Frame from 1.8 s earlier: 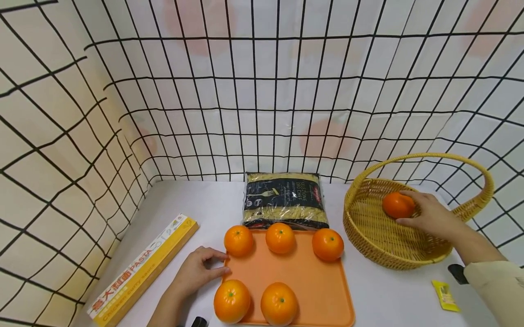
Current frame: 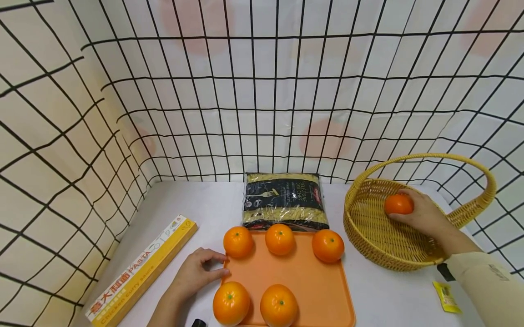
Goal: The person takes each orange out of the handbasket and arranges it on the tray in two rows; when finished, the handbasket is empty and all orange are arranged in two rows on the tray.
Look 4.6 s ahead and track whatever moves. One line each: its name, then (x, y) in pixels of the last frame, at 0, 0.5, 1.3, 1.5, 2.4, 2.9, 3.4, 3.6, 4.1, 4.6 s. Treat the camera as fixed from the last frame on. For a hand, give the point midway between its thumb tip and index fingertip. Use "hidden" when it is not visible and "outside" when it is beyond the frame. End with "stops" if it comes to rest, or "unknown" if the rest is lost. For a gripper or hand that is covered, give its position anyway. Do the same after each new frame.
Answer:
orange: (399, 205) (400, 205) (396, 208) (397, 208) (389, 222) (377, 231) (364, 248) (360, 257) (347, 282) (340, 296)
right hand: (396, 202) (399, 202) (398, 206) (399, 207) (388, 221) (379, 230) (365, 247) (359, 255) (348, 280) (338, 294)

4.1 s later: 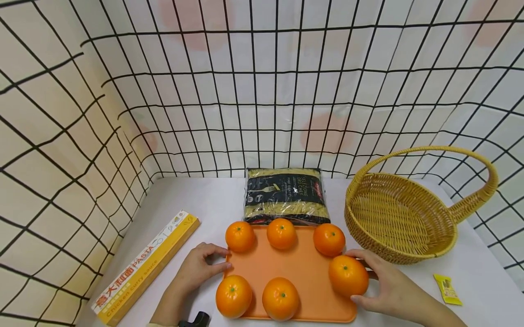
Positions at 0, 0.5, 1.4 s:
orange: (348, 275) (341, 289) (342, 300)
right hand: (349, 274) (338, 287) (336, 295)

